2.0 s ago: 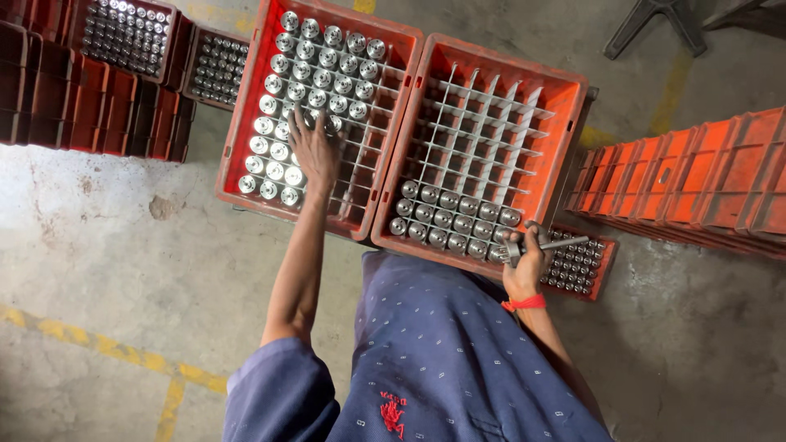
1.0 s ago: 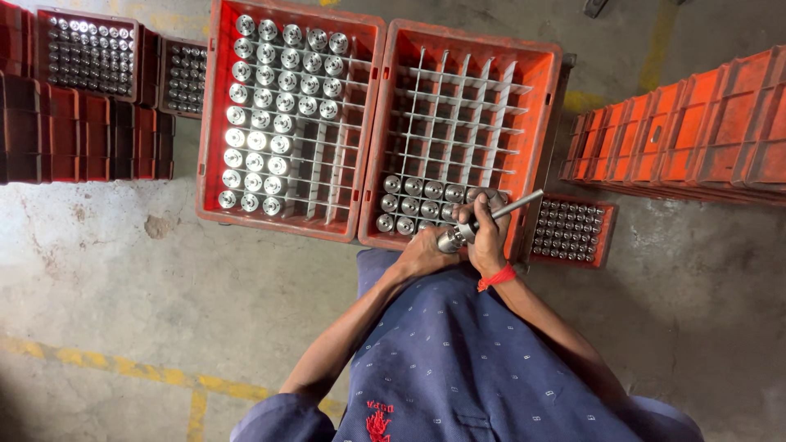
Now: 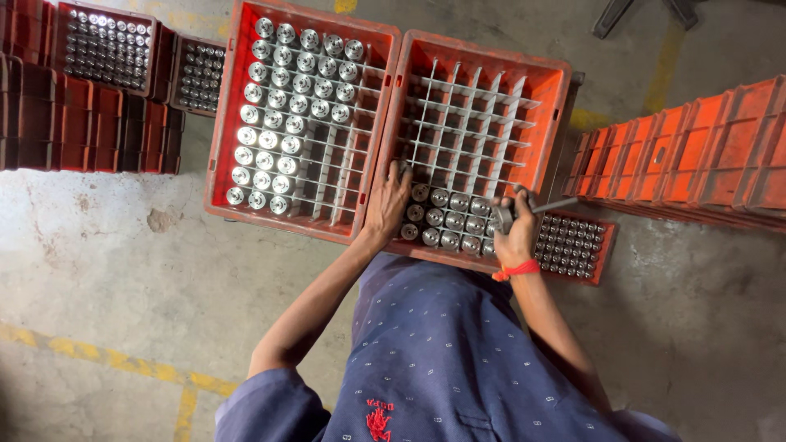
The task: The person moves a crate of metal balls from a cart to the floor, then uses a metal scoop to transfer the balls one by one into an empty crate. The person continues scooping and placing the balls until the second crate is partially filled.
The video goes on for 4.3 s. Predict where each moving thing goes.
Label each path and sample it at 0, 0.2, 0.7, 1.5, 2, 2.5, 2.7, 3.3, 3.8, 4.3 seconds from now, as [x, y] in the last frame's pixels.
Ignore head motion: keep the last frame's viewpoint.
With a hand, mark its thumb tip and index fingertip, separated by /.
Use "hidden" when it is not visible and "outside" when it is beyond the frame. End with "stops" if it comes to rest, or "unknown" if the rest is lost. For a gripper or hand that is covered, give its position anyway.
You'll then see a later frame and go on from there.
metal gauge tool with rod handle: [523, 214] [517, 228] [521, 237] [500, 231] [487, 227] [525, 213] [517, 221] [520, 243] [494, 219] [489, 228]
shiny domed steel part: [340, 113] [340, 113] [340, 113] [357, 160] [453, 242] [420, 173] stops
shiny domed steel part: [319, 109] [319, 109] [319, 109] [319, 109] [319, 109] [319, 109] [319, 109] [304, 112] [448, 237] [457, 246]
left hand: [394, 191]/[405, 158] [388, 198]/[403, 166] [373, 141]/[387, 129] [389, 161]/[383, 164] [455, 255]/[455, 229] [402, 195]/[425, 162] [393, 173]/[412, 151] [324, 114]/[301, 97] [454, 249]/[452, 232] [466, 265]/[458, 244]
right hand: [525, 186]/[519, 183] [517, 201]/[513, 199] [519, 210]/[517, 208] [493, 206]/[490, 206] [476, 202]/[467, 204] [528, 182]/[522, 180] [517, 194]/[512, 193] [517, 215]/[510, 212] [490, 195]/[483, 194] [481, 203]/[474, 205]

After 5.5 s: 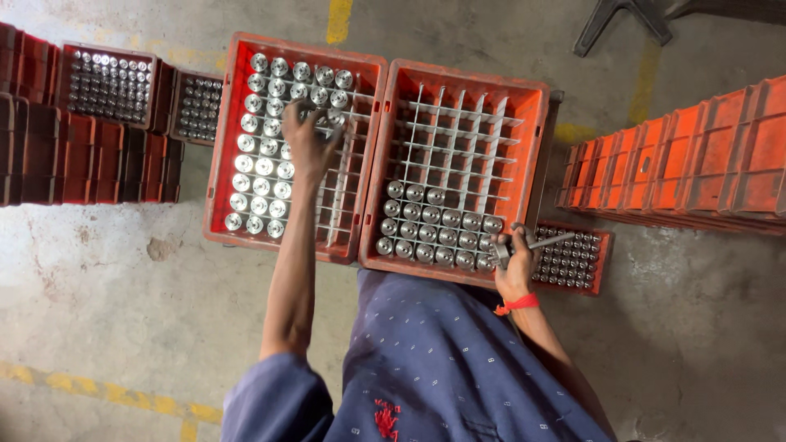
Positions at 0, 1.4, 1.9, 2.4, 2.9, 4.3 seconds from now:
metal gauge tool with rod handle: [522, 248] [517, 234] [518, 244] [495, 242] [489, 239] [519, 243]
shiny domed steel part: [334, 119] [453, 201] stops
shiny domed steel part: [316, 115] [316, 115] [314, 118] [352, 167] [450, 262] [476, 203]
left hand: [350, 120]/[330, 106] [436, 218]/[457, 192] [329, 113]/[310, 96] [381, 178]/[377, 182] [462, 278]/[457, 264] [355, 101]/[330, 73]
right hand: [520, 222]/[513, 220] [516, 207]/[509, 205] [515, 217]/[508, 216] [488, 216]/[483, 215] [481, 216]/[472, 218] [516, 217]/[510, 216]

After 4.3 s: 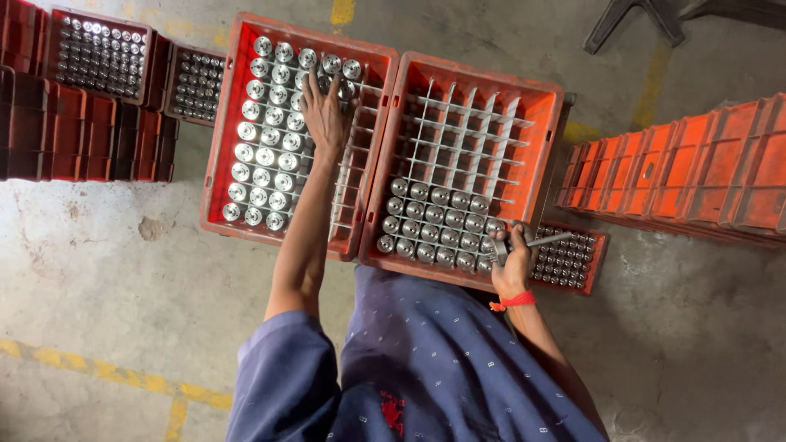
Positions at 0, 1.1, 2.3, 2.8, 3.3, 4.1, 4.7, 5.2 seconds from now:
metal gauge tool with rod handle: [519, 246] [491, 244] [537, 248] [515, 247] [494, 238] [517, 228] [526, 251] [523, 259]
shiny domed steel part: [345, 90] [456, 257] [499, 208] stops
shiny domed steel part: [324, 85] [324, 85] [327, 86] [336, 130] [455, 252] [406, 169] stops
left hand: [361, 92]/[336, 61] [465, 277]/[459, 255] [343, 89]/[320, 61] [370, 130]/[359, 113] [459, 266]/[459, 245] [390, 194]/[408, 161] [362, 98]/[363, 76] [366, 76]/[343, 52]
right hand: [518, 219]/[512, 218] [484, 218]/[476, 220] [537, 220]/[529, 219] [511, 218]/[505, 218] [489, 211]/[481, 211] [520, 200]/[512, 200] [529, 225]/[522, 226] [522, 233]/[516, 230]

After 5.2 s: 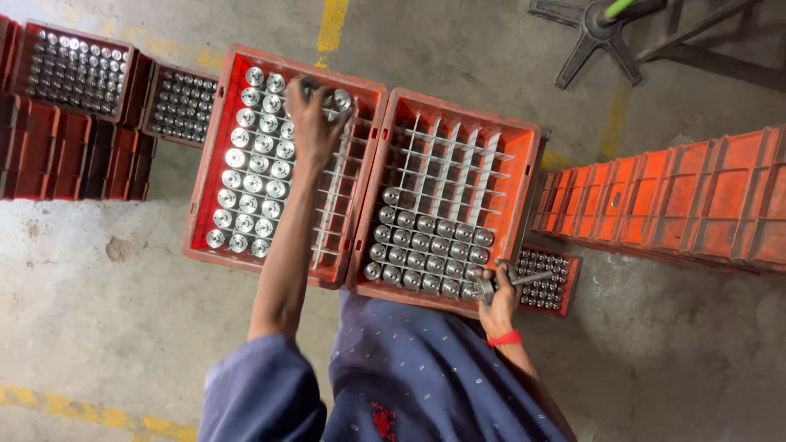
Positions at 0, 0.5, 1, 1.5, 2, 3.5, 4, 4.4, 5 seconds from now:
metal gauge tool with rod handle: [505, 285] [478, 257] [467, 264] [513, 251] [499, 282] [508, 266] [513, 274] [515, 274] [483, 284]
shiny domed steel part: [339, 101] [418, 252] [437, 283] [410, 198] stops
shiny domed steel part: [322, 95] [322, 95] [322, 95] [322, 95] [323, 97] [465, 298] [428, 201] stops
shiny domed steel part: [260, 248] [260, 248] [260, 248] [260, 248] [260, 248] [260, 248] [260, 248] [260, 248] [229, 250]
left hand: [355, 107]/[334, 84] [428, 264]/[429, 249] [442, 304]/[442, 285] [400, 220]/[414, 191] [338, 107]/[315, 82] [474, 309]/[455, 280] [414, 207]/[437, 185] [297, 235]/[295, 224] [242, 257]/[225, 244]
right hand: [504, 259]/[498, 256] [473, 233]/[467, 232] [457, 241]/[450, 243] [517, 225]/[508, 222] [501, 259]/[497, 257] [498, 244]/[492, 245] [518, 245]/[509, 243] [537, 254]/[517, 260] [471, 264]/[459, 272]

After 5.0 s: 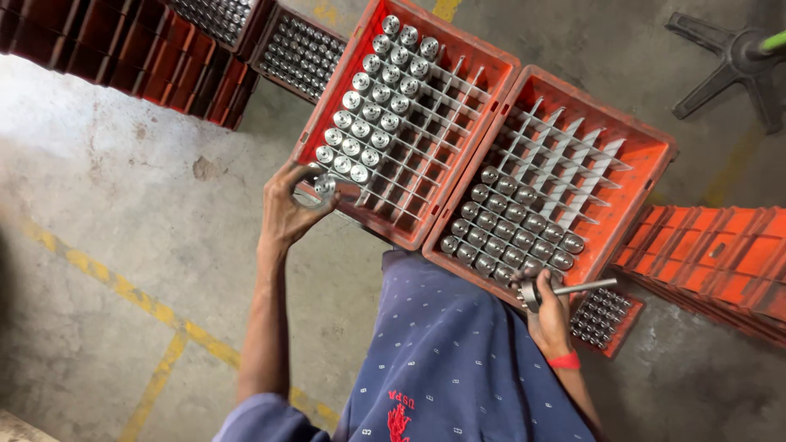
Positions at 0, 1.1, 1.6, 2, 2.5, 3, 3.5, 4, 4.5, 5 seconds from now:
metal gauge tool with rod handle: [553, 292] [618, 291] [594, 305] [554, 279] [536, 270] [551, 289] [603, 304] [586, 314] [550, 299] [549, 277]
shiny domed steel part: [324, 185] [539, 212] [544, 205] stops
shiny domed steel part: [328, 180] [328, 180] [328, 180] [329, 181] [436, 202] [516, 289] [557, 214] stops
shiny domed steel part: [313, 171] [313, 171] [313, 171] [313, 171] [313, 171] [313, 171] [313, 171] [313, 168] [289, 172] [480, 258]
left hand: [332, 196]/[320, 179] [525, 235]/[534, 203] [430, 206]/[440, 190] [343, 174]/[326, 171] [455, 215]/[444, 213] [512, 304]/[511, 278] [519, 219]/[567, 206] [339, 175]/[339, 150] [306, 181]/[289, 163] [473, 266]/[474, 250]
right hand: [545, 268]/[529, 273] [619, 266]/[616, 257] [632, 296]/[614, 290] [549, 260]/[533, 265] [524, 249]/[521, 241] [539, 263]/[539, 258] [606, 278]/[610, 272] [618, 301]/[600, 301] [549, 278]/[534, 277] [547, 257]/[535, 246]

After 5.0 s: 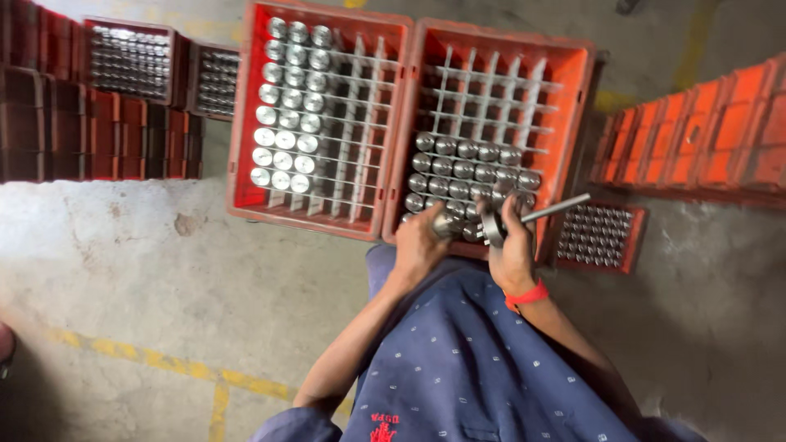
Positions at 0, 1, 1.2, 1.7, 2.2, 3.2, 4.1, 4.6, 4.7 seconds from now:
metal gauge tool with rod handle: [517, 221] [601, 249] [593, 255] [544, 231] [509, 228] [571, 228] [531, 232] [526, 219] [529, 227]
shiny domed steel part: [446, 225] [525, 160] [533, 159] [533, 159] [533, 159] [533, 159] hidden hidden hidden
shiny domed steel part: [300, 183] [300, 183] [300, 183] [301, 185] [412, 200] [427, 123] stops
shiny domed steel part: [280, 180] [280, 180] [280, 180] [280, 180] [280, 180] [280, 180] [271, 186] [464, 237] [483, 246]
left hand: [447, 234]/[443, 218] [491, 178]/[533, 153] [466, 186]/[473, 171] [314, 194]/[300, 172] [428, 208]/[421, 201] [419, 136]/[432, 107] [285, 193]/[260, 179] [469, 252]/[468, 235] [484, 266]/[484, 246]
right hand: [508, 202]/[495, 195] [614, 232]/[591, 220] [609, 236]/[587, 225] [553, 210]/[535, 203] [513, 208]/[492, 203] [583, 204]/[562, 199] [535, 209]/[516, 207] [528, 199]/[507, 198] [531, 203]/[511, 203]

